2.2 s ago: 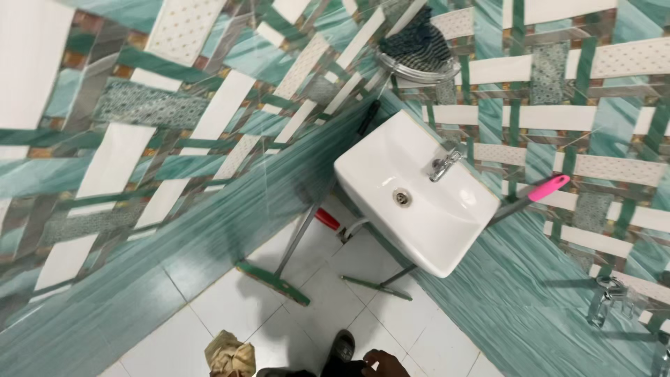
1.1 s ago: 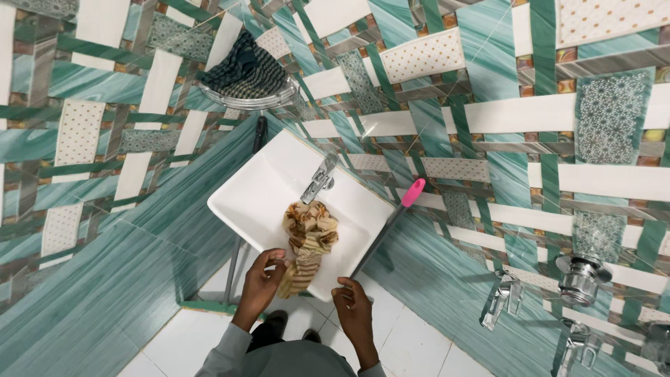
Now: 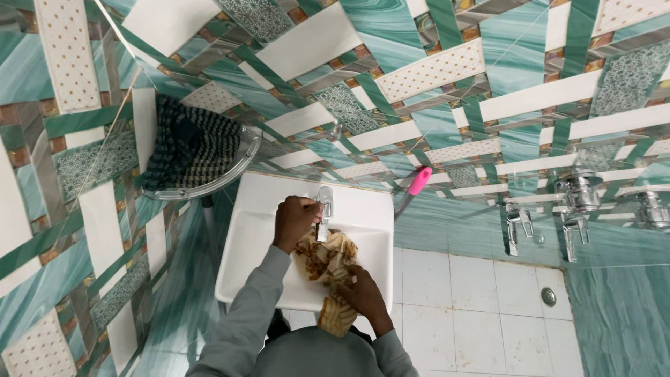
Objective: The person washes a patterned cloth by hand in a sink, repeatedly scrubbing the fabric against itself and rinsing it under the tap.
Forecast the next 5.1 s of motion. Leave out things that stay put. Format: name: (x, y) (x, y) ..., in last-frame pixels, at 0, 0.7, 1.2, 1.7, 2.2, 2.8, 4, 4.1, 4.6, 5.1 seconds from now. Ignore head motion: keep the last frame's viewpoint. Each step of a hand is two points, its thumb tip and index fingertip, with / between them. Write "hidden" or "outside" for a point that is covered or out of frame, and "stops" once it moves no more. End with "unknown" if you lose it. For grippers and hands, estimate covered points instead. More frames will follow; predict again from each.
beige patterned cloth: (331, 267) (303, 259) (327, 256) (310, 243) (315, 249) (316, 244) (300, 240) (291, 236) (315, 252) (339, 244)
left hand: (322, 205)/(320, 211) (297, 233)/(302, 239) (307, 229)/(310, 229) (304, 238)/(306, 235) (306, 236)/(309, 232) (319, 247)/(303, 230) (288, 232)/(289, 225) (278, 232)/(280, 225) (201, 162)/(165, 144) (172, 150)/(177, 148)
right hand: (339, 286)/(349, 267) (303, 252)/(302, 253) (342, 238)/(324, 248) (323, 241)/(314, 239) (321, 262)/(316, 249) (325, 240)/(311, 241) (324, 227)/(324, 226) (305, 252)/(308, 233) (317, 271)/(317, 247) (339, 258)/(337, 246)

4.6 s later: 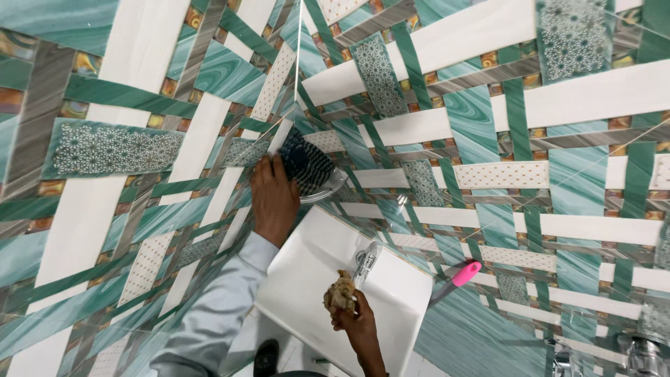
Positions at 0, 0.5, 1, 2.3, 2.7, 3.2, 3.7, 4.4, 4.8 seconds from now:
beige patterned cloth: (340, 295) (365, 297) (334, 177) (292, 170) stops
dark green checked cloth: (305, 163) (298, 165) (268, 267) (343, 317) (336, 318) (323, 297) (336, 285) (337, 304) (344, 310)
left hand: (294, 180)/(278, 158) (284, 164)/(286, 164) (238, 260)/(249, 244) (377, 268)/(371, 263) (403, 250)/(388, 254) (324, 272)/(333, 279) (353, 285)/(339, 275) (332, 279)/(333, 279) (331, 283)/(326, 284)
right hand: (339, 310)/(346, 289) (363, 307)/(364, 296) (330, 195)/(350, 161) (356, 313)/(346, 308) (346, 302)/(338, 300) (324, 295)/(320, 299) (349, 291)/(338, 291) (359, 292)/(353, 290) (362, 298)/(361, 292)

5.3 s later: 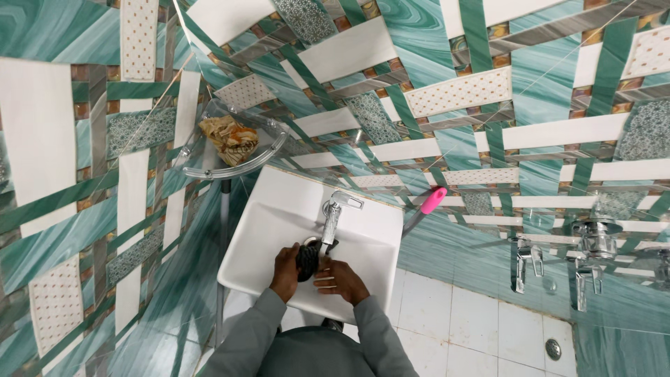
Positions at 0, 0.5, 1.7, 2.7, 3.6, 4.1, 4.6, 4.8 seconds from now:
dark green checked cloth: (309, 260) (313, 267) (324, 256) (309, 248) (314, 250) (308, 256) (315, 270) (315, 263)
left hand: (295, 238)/(293, 253) (311, 254)/(314, 262) (317, 254)/(311, 257) (251, 222)/(255, 226) (276, 234)/(286, 236) (257, 234)/(261, 239) (269, 249)/(275, 248) (291, 252)/(271, 237)
right hand: (324, 257)/(321, 269) (325, 255)/(324, 261) (355, 252)/(353, 256) (373, 251)/(370, 246) (333, 255)/(333, 261) (343, 252)/(336, 255) (352, 265)/(354, 273) (337, 265)/(361, 253)

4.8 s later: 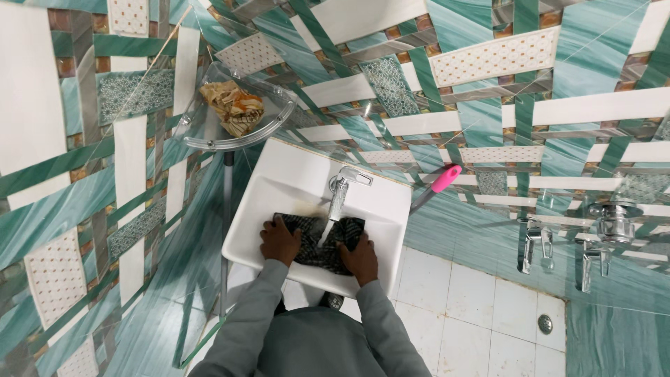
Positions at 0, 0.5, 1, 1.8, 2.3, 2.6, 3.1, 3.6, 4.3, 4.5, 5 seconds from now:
dark green checked cloth: (319, 242) (318, 224) (332, 248) (316, 242) (315, 233) (334, 246) (329, 237) (320, 237) (329, 242) (332, 238) (332, 232)
left hand: (295, 230)/(275, 214) (309, 210)/(317, 216) (328, 217)/(329, 222) (315, 209)/(321, 216) (344, 246)/(334, 234) (306, 222)/(296, 212) (335, 234)/(337, 239) (314, 214)/(317, 221) (321, 216)/(321, 221) (324, 216)/(325, 220) (311, 216)/(317, 214)
right hand: (342, 244)/(366, 233) (330, 222)/(321, 229) (340, 216)/(331, 222) (328, 228)/(318, 233) (350, 225)/(331, 231) (349, 235)/(340, 237) (340, 223)/(329, 219) (337, 227)/(326, 228) (335, 223)/(331, 227) (341, 210)/(338, 204) (349, 223)/(331, 220)

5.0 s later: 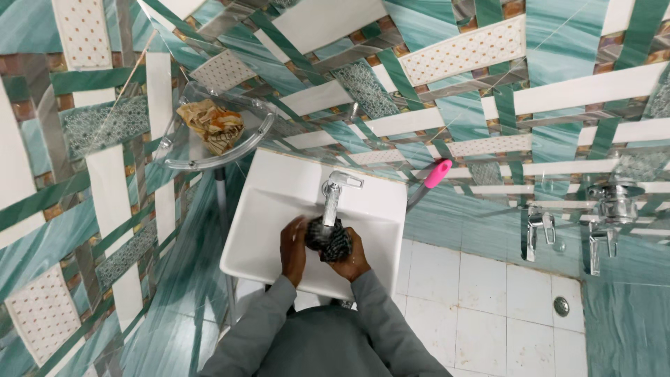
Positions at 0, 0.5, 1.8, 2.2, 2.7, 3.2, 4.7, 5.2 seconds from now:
dark green checked cloth: (329, 240) (315, 246) (316, 242) (323, 249) (343, 245) (334, 242) (322, 239) (324, 243)
left hand: (305, 227)/(312, 224) (288, 226)/(294, 225) (308, 210)/(312, 221) (315, 216)/(322, 224) (340, 250)/(329, 229) (321, 229)/(323, 233) (307, 219)/(318, 217) (310, 225)/(321, 223)
right hand: (346, 229)/(327, 228) (340, 231)/(330, 234) (329, 221)/(325, 226) (327, 229)/(323, 226) (349, 231)/(336, 226) (341, 228)/(333, 223) (356, 214)/(359, 200) (337, 191)/(348, 186)

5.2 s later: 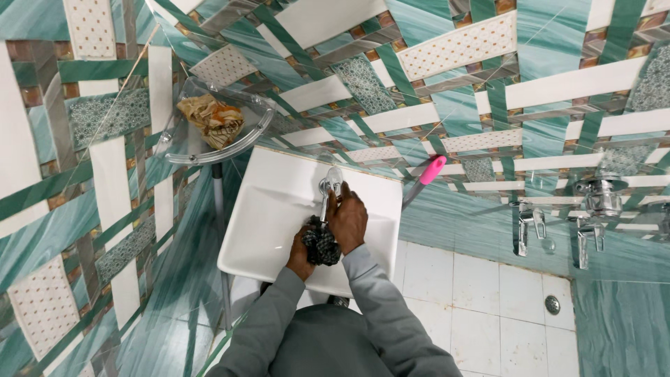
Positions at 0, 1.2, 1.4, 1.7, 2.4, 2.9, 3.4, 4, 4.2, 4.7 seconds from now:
dark green checked cloth: (320, 242) (328, 242) (330, 243) (327, 233) (343, 219) (337, 214) (324, 229) (294, 213) (318, 228) (326, 236)
left hand: (306, 225)/(316, 223) (274, 217)/(287, 219) (272, 213)/(282, 215) (273, 204)/(279, 210) (332, 262)/(313, 243) (276, 218)/(289, 198) (304, 202)/(330, 199) (208, 160)/(237, 156) (229, 210)/(236, 183) (351, 265)/(346, 250)
right hand: (331, 190)/(341, 184) (373, 235)/(359, 232) (378, 234)/(367, 221) (373, 217)/(375, 207) (366, 223)/(376, 185) (386, 236)/(404, 200) (359, 250)/(369, 232) (342, 246)/(344, 228) (353, 250)/(345, 224) (334, 264)/(330, 229)

